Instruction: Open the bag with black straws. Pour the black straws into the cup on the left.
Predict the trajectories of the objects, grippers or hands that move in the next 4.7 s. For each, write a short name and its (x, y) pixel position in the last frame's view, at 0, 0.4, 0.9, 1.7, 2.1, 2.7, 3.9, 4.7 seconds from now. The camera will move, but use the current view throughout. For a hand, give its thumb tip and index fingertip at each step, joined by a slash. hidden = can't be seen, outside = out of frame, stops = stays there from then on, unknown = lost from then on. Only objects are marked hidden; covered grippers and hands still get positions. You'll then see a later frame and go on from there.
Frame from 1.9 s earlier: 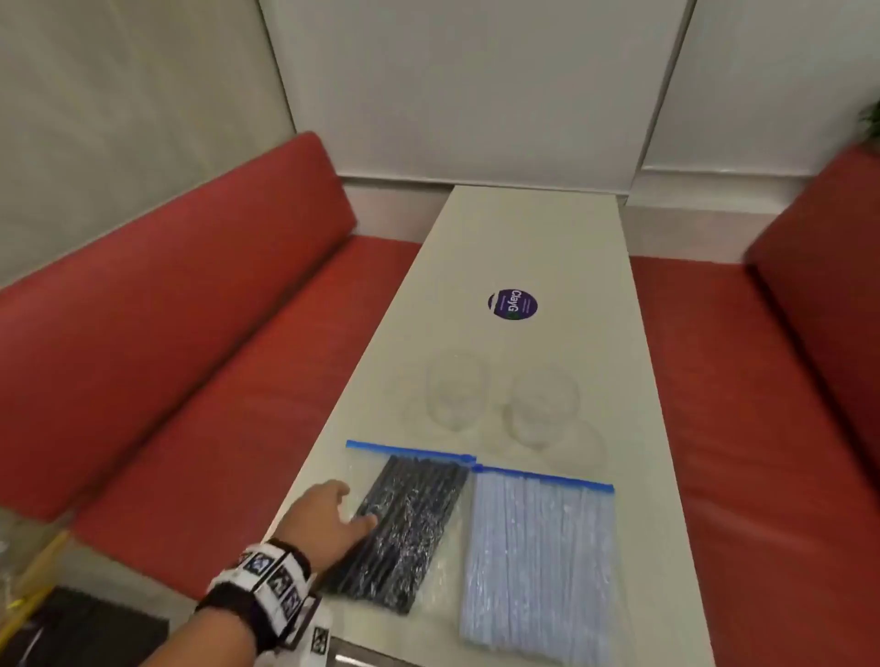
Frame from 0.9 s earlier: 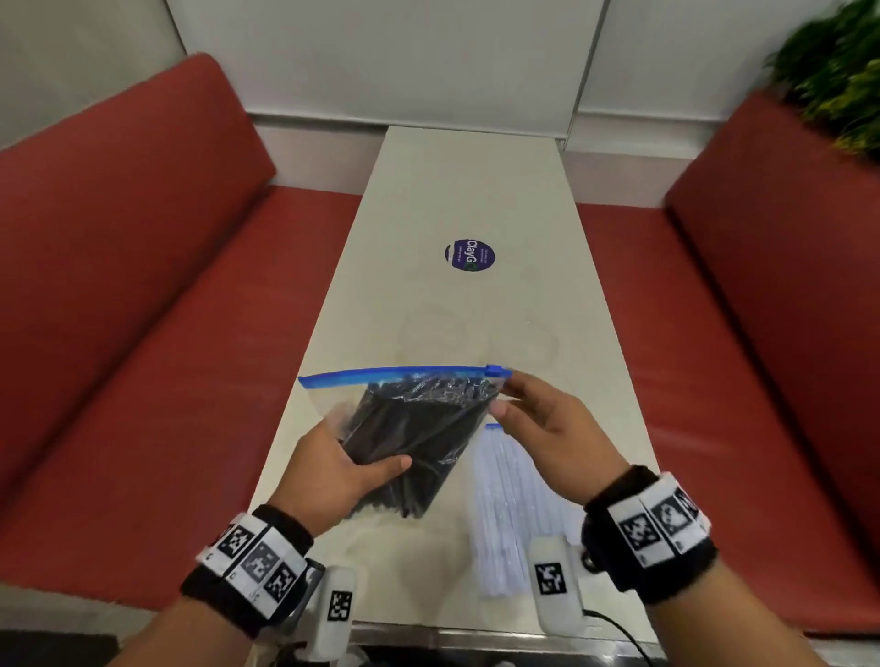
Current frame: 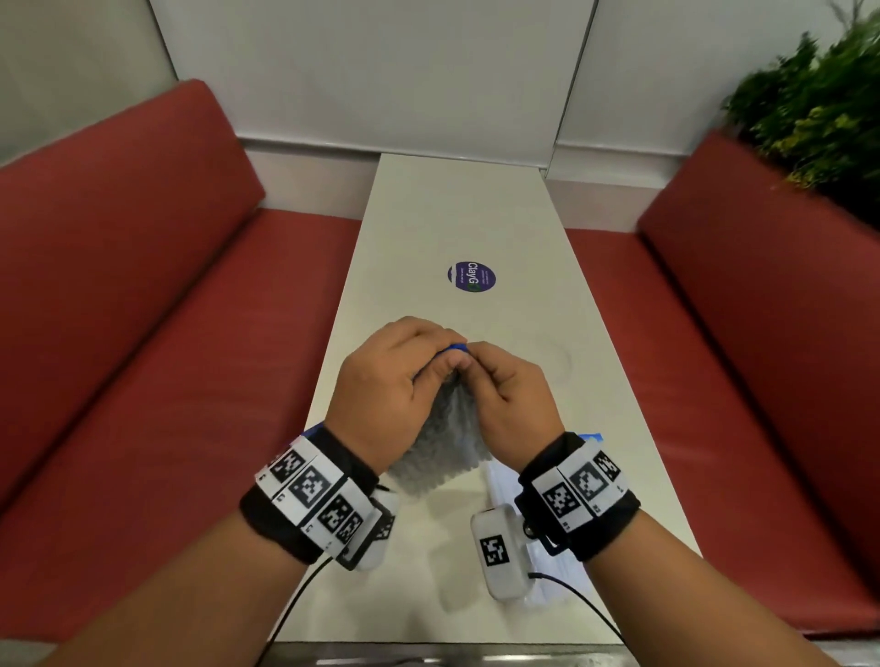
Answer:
clear zip bag with blue seal (black straws' bag): (440, 433) (466, 407) (438, 385) (477, 384) (491, 391) (506, 394) (458, 408) (458, 394)
bunch of black straws: (443, 440) (478, 421) (464, 404) (495, 387) (510, 395) (519, 380) (472, 393) (466, 390)
left hand: (454, 349)/(457, 340) (422, 355)/(424, 349) (476, 448)/(442, 391) (465, 342)/(474, 341) (493, 326)/(485, 303) (490, 347)/(455, 348) (463, 395)/(461, 368) (468, 365)/(463, 388)
right hand: (461, 354)/(438, 357) (527, 322)/(506, 340) (543, 288)/(521, 305) (487, 423)/(498, 360) (501, 424)/(510, 361) (517, 416)/(526, 362) (495, 377)/(477, 379) (477, 362)/(487, 400)

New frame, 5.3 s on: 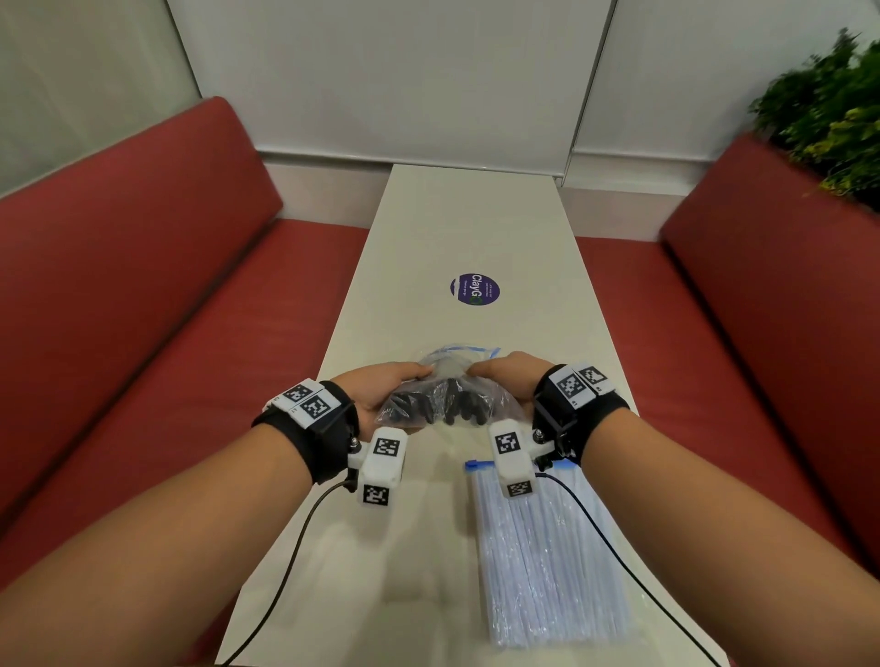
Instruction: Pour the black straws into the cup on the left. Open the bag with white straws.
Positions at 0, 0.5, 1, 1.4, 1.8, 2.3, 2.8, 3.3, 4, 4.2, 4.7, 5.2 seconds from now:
clear zip bag with blue seal (black straws' bag): (448, 392) (445, 349) (445, 304) (453, 259) (423, 245) (396, 504) (408, 571) stops
bunch of black straws: (447, 403) (442, 371) (442, 371) (442, 371) (442, 371) (442, 371) (445, 362) (435, 340) (440, 339) (440, 342) stops
left hand: (432, 373)/(438, 386) (422, 328)/(421, 321) (430, 268)/(427, 264) (429, 207)/(432, 216) (377, 130)/(371, 162) (363, 436)/(341, 467) (434, 407)/(413, 341) (447, 344)/(434, 320) (451, 338)/(442, 316) (447, 347)/(428, 306) (496, 386)/(502, 379) (530, 516)/(505, 468)
right hand: (462, 371)/(473, 382) (474, 311)/(485, 311) (496, 265)/(497, 269) (521, 209)/(515, 214) (540, 152)/(530, 160) (464, 439)/(453, 441) (456, 381)/(467, 358) (453, 327)/(453, 307) (461, 324)/(465, 304) (460, 333)/(480, 303) (537, 382)/(526, 374) (591, 524)/(591, 502)

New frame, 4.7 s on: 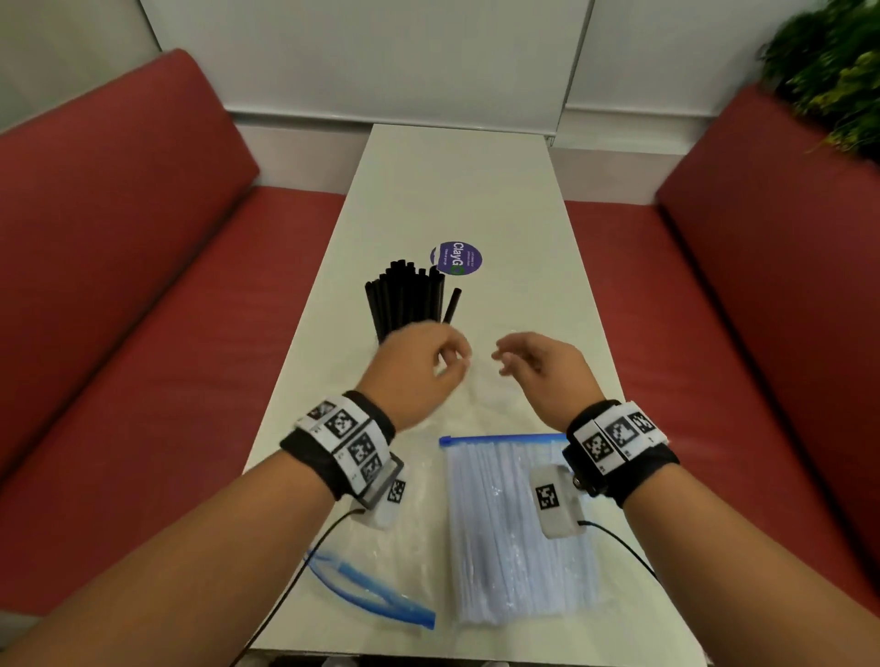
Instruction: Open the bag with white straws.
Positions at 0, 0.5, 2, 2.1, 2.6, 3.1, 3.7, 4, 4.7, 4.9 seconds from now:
clear zip bag with blue seal (white straws' bag): (520, 527) (527, 530) (681, 523) (683, 524) (656, 469) (607, 450) (615, 431) (619, 446) (574, 410) (559, 404)
bunch of white straws: (520, 531) (527, 535) (686, 532) (688, 533) (660, 484) (618, 471) (624, 447) (613, 449) (572, 404) (558, 391)
left hand: (460, 362)/(467, 354) (503, 492)/(480, 443) (712, 416)/(700, 406) (712, 408)/(700, 408) (561, 424)/(546, 427) (597, 466)/(588, 427) (612, 389)/(585, 374) (569, 381)/(549, 325) (521, 365)/(518, 354) (521, 366)/(513, 358)
right hand: (507, 357)/(496, 348) (564, 499)/(566, 476) (691, 413)/(676, 435) (694, 409)/(685, 442) (735, 372)/(706, 392) (671, 371)/(651, 391) (580, 467)/(596, 402) (590, 468)/(597, 413) (556, 428)/(559, 383) (537, 424)/(538, 381)

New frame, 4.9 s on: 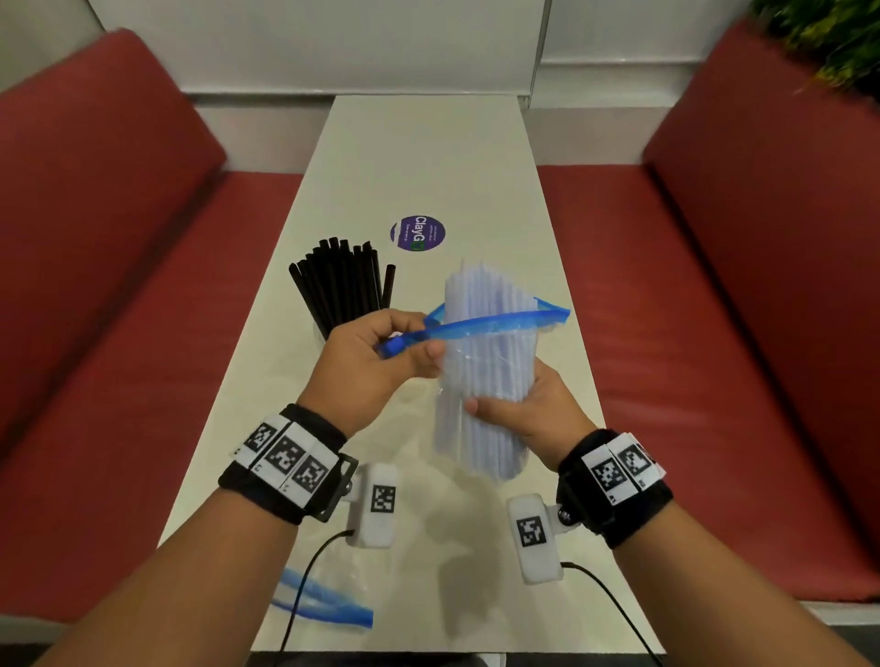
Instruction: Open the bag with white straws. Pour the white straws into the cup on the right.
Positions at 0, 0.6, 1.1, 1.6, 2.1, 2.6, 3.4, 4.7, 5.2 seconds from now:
clear zip bag with blue seal (white straws' bag): (485, 385) (470, 395) (463, 395) (467, 388) (464, 348) (448, 324) (469, 160) (422, 452) (434, 478)
bunch of white straws: (485, 371) (462, 377) (458, 381) (465, 385) (464, 346) (456, 324) stops
left hand: (439, 346)/(432, 338) (448, 373)/(444, 398) (453, 353)/(455, 377) (450, 338)/(469, 365) (445, 318)/(463, 343) (438, 342)/(410, 301) (391, 103)/(403, 121) (346, 389)/(354, 396) (391, 384)/(369, 355)
right hand: (468, 407)/(475, 360) (474, 336)/(460, 355) (484, 352)/(462, 351) (484, 341)/(479, 380) (483, 330)/(477, 358) (497, 359)/(493, 312) (558, 91)/(545, 103) (511, 407)/(496, 397) (488, 394)/(503, 372)

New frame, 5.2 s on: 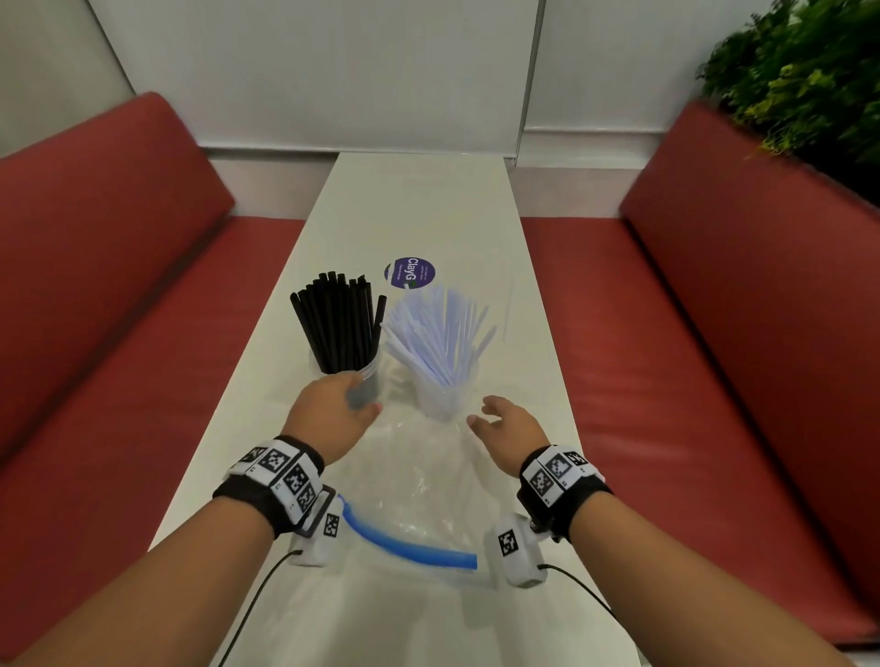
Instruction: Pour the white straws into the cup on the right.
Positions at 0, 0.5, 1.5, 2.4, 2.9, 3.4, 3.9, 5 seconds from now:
bunch of white straws: (440, 344) (435, 319) (436, 300) (444, 326) (444, 326) (444, 326) (447, 326) (442, 317)
single white straw: (507, 308) (507, 308) (507, 308) (543, 262) (447, 269) (443, 311) hidden hidden
left hand: (379, 404)/(359, 377) (454, 369)/(416, 312) (450, 325)/(410, 282) (434, 329)/(412, 281) (470, 248)/(466, 235) (455, 314)/(452, 314) (442, 309)/(441, 283) (470, 349)/(453, 320)
right hand: (469, 416)/(484, 398) (452, 319)/(460, 307) (521, 337)/(522, 344) (494, 307)/(487, 313) (456, 320)/(458, 323) (482, 380)/(504, 319) (436, 395)/(472, 326) (438, 355)/(447, 340)

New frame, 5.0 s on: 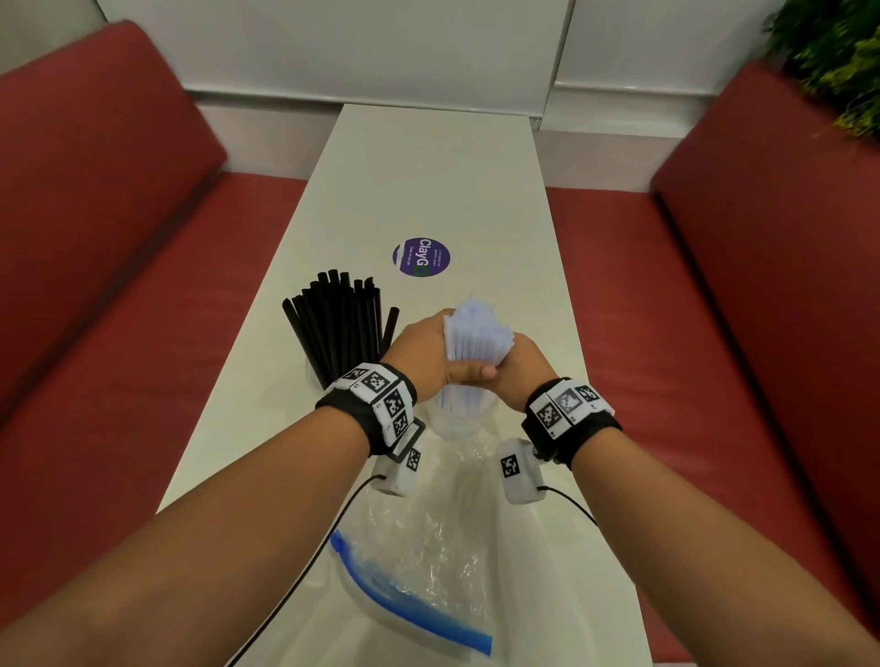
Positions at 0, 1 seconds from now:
left hand: (496, 376)/(475, 335) (488, 331)/(458, 318)
right hand: (456, 375)/(466, 354) (470, 329)/(473, 317)

